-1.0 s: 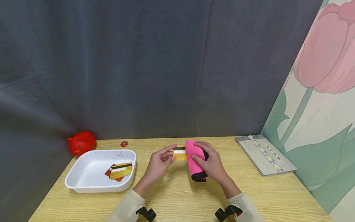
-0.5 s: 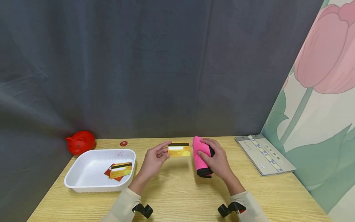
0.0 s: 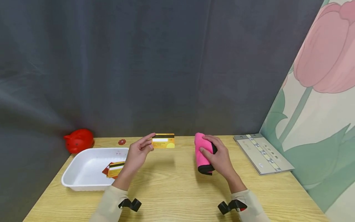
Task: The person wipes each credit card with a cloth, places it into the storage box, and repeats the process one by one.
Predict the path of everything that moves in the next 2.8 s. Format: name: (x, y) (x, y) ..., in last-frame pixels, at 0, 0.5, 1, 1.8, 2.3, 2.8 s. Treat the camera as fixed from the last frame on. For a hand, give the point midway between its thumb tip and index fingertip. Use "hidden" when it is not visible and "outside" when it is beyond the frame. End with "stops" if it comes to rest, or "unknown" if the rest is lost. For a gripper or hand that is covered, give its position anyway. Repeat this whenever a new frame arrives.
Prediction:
yellow credit card with black stripe: (163, 141) (133, 141) (116, 147) (120, 160) stops
left hand: (158, 140) (126, 140) (108, 144) (116, 156) stops

